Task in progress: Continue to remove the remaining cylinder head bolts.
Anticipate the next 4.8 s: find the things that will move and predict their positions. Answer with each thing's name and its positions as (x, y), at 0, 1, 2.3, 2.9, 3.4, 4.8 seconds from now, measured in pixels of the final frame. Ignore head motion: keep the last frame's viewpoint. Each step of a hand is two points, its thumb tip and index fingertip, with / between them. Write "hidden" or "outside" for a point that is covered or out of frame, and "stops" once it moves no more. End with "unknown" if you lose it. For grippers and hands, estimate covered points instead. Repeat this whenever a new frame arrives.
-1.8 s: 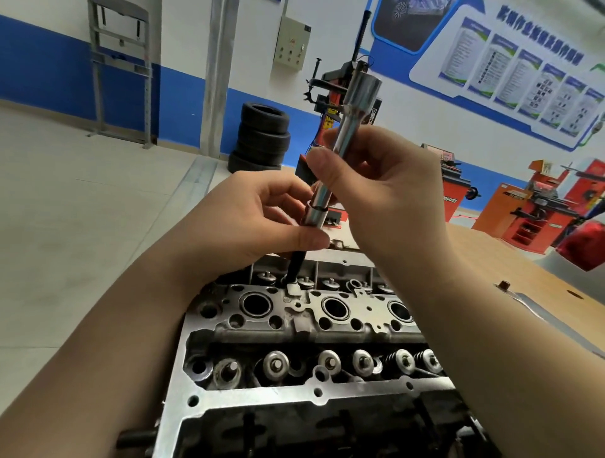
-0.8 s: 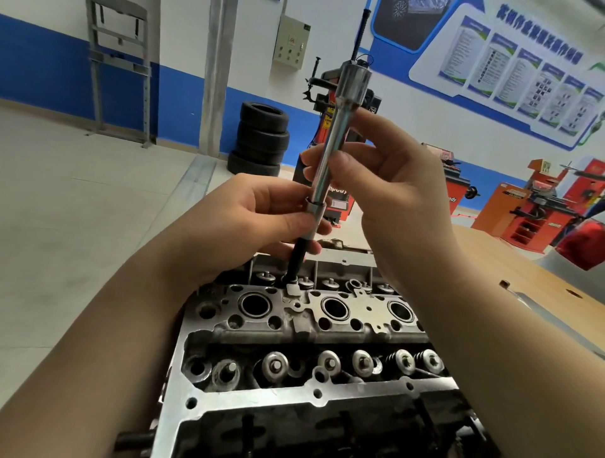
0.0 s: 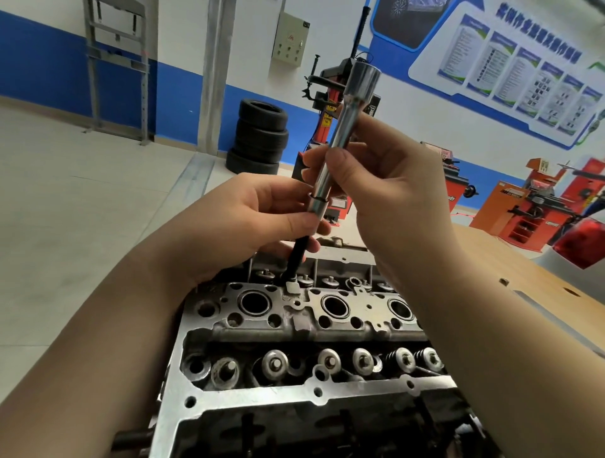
chrome extension bar with black bit socket: (327, 173) (305, 115) (352, 208) (336, 175) (301, 161) (240, 178)
ratchet wrench with black and red handle: (562, 322) (562, 322) (581, 315) hidden hidden hidden
left hand: (316, 222)/(332, 207) (297, 180)/(307, 144) (384, 216)/(354, 228) (401, 157)/(329, 214) (360, 104)/(286, 226) (204, 248)/(217, 232)
right hand: (332, 153)/(322, 129) (288, 257)/(284, 247) (524, 266)/(514, 279) (507, 88)/(443, 195) (475, 33)/(422, 161) (230, 62)/(263, 70)

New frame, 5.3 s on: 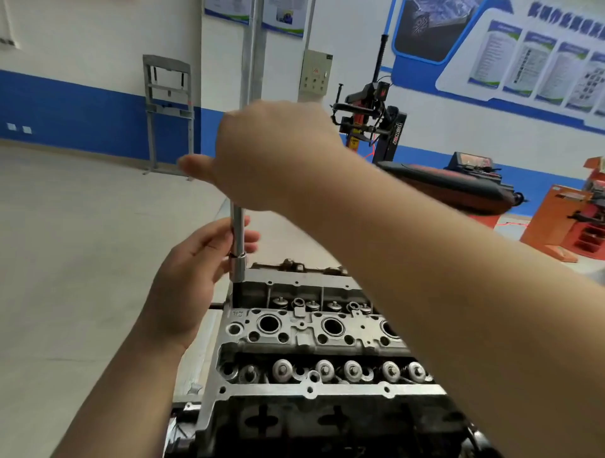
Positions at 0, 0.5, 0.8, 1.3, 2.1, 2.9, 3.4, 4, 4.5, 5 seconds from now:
chrome extension bar with black bit socket: (237, 238) (247, 232) (247, 231) (240, 229) (251, 234) (238, 235) (236, 233) (247, 239) stops
ratchet wrench with black and red handle: (364, 170) (363, 218) (351, 228) (301, 243) (293, 260) (311, 274) (347, 176) (382, 79) (500, 268) (551, 332)
left hand: (220, 230)/(245, 225) (248, 232)/(265, 240) (251, 233)/(265, 241) (238, 239)/(251, 231) (245, 253)/(261, 238) (245, 262)/(243, 237) (247, 266)/(243, 241) (256, 270)/(253, 247) (253, 263)/(249, 239) (250, 262)/(244, 235)
right hand: (183, 150)/(253, 163) (225, 126)/(272, 156) (223, 127)/(275, 157) (215, 133)/(253, 158) (235, 128)/(254, 163) (192, 136)/(258, 157) unknown

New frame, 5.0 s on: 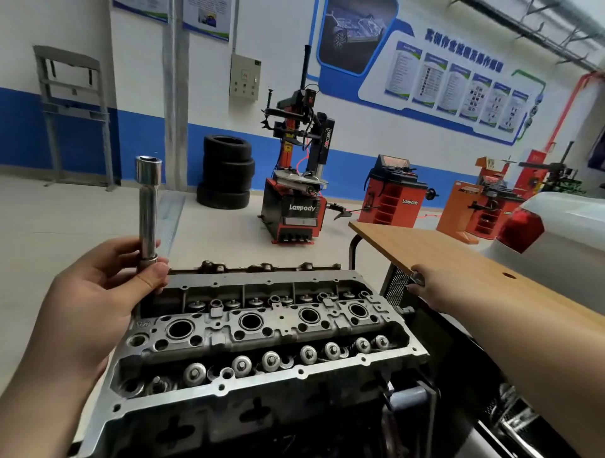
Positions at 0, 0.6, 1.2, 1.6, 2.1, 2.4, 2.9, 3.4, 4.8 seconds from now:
chrome extension bar with black bit socket: (147, 240) (146, 241) (147, 241) (143, 240) (144, 240) (143, 238) (146, 241) (152, 240) (141, 229)
ratchet wrench with black and red handle: (444, 300) (447, 305) (443, 298) hidden hidden hidden hidden (432, 293) hidden
left hand: (152, 266)/(147, 240) (146, 264)/(141, 238) (151, 267)/(148, 238) (153, 265)/(148, 241) (154, 268)/(149, 240) (150, 268)/(151, 240) (149, 262)/(145, 236) (163, 267)/(157, 240) (155, 279)/(154, 257)
right hand: (409, 287)/(412, 272) (419, 286)/(418, 274) (383, 310)/(360, 290) (403, 292)/(392, 278) (419, 281)/(416, 271) (426, 287)/(413, 272) (412, 283)/(400, 260) (193, 186)/(181, 207) (140, 221)/(131, 207)

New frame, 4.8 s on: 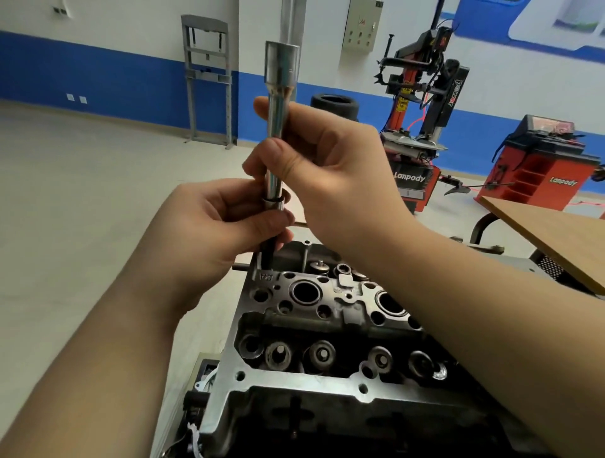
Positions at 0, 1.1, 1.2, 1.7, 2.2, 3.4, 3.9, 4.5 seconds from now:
left hand: (285, 224)/(283, 198) (279, 211)/(292, 194) (268, 211)/(282, 192) (278, 208)/(287, 193) (287, 219)/(278, 189) (290, 231)/(275, 193) (285, 229)/(279, 198) (273, 220)/(285, 203)
right hand: (276, 147)/(267, 131) (273, 148)/(271, 129) (274, 149)/(266, 125) (268, 148)/(273, 146) (262, 147)/(285, 148) (256, 135)/(272, 120) (274, 135)/(267, 120) (272, 147)/(263, 146)

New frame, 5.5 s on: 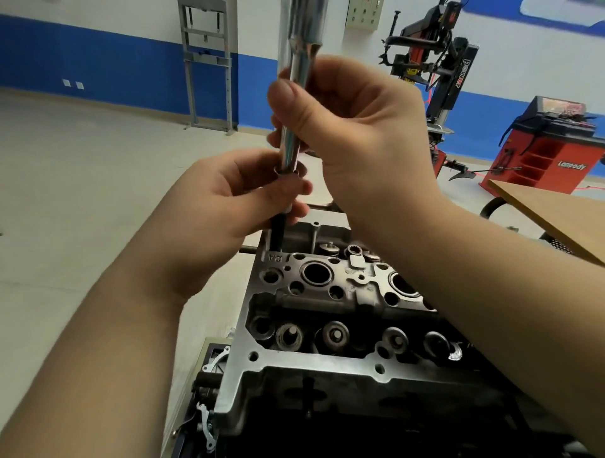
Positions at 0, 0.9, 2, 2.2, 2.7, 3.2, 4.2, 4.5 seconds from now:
left hand: (291, 184)/(298, 170) (284, 201)/(298, 181) (298, 193)/(294, 165) (274, 187)/(295, 170) (299, 190)/(303, 170) (295, 195)/(292, 165) (278, 181)/(292, 173) (304, 186)/(286, 167)
right hand: (281, 100)/(284, 96) (283, 98)/(273, 110) (277, 96)/(290, 113) (278, 96)/(280, 102) (280, 97)/(284, 88) (272, 110)/(290, 105) (282, 98)/(278, 105) (275, 98)/(278, 97)

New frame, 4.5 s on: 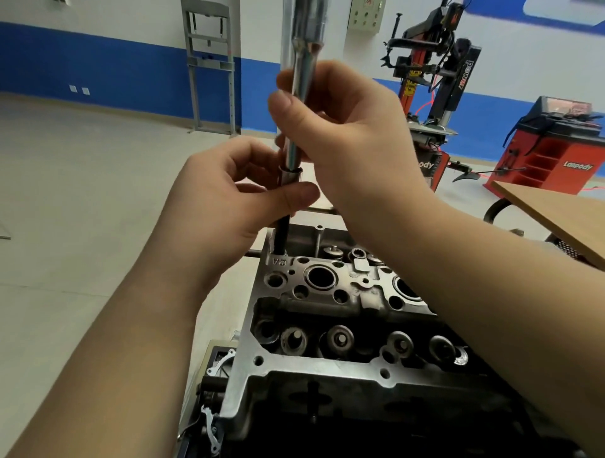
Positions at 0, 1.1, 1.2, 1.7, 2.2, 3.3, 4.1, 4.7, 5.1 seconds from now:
chrome extension bar with black bit socket: (297, 126) (297, 125) (299, 125) (292, 126) (289, 125) (295, 132) (285, 132) (282, 134) (305, 131)
left hand: (308, 190)/(290, 171) (306, 198)/(298, 172) (303, 196)/(296, 168) (298, 195)/(297, 181) (284, 182)/(301, 174) (291, 197)/(296, 164) (288, 197)/(303, 177) (297, 202)/(290, 175) (289, 202)/(292, 173)
right hand: (279, 103)/(282, 102) (287, 87)/(291, 88) (273, 97)/(298, 108) (300, 92)/(278, 81) (282, 115)/(283, 111) outside/(271, 36) outside/(269, 45) (206, 18)/(258, 60) (252, 43)/(267, 69)

